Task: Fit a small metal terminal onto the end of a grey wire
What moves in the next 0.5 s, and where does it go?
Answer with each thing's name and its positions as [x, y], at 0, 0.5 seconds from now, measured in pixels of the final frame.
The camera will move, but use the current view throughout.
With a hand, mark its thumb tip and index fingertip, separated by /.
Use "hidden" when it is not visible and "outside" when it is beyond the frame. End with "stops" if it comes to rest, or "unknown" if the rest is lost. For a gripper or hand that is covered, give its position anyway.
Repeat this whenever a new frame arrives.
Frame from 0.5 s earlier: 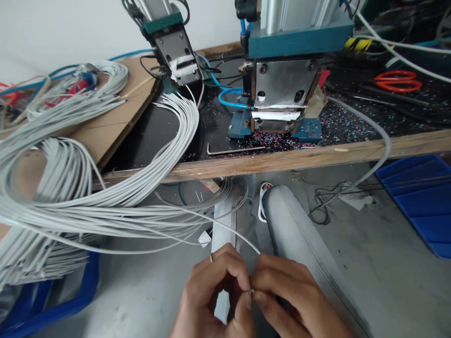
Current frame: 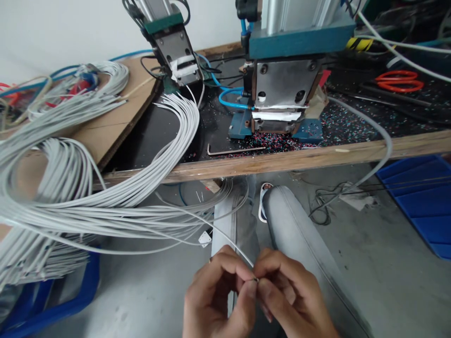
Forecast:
left hand: [258, 273]/[259, 292] [250, 268]/[250, 285]

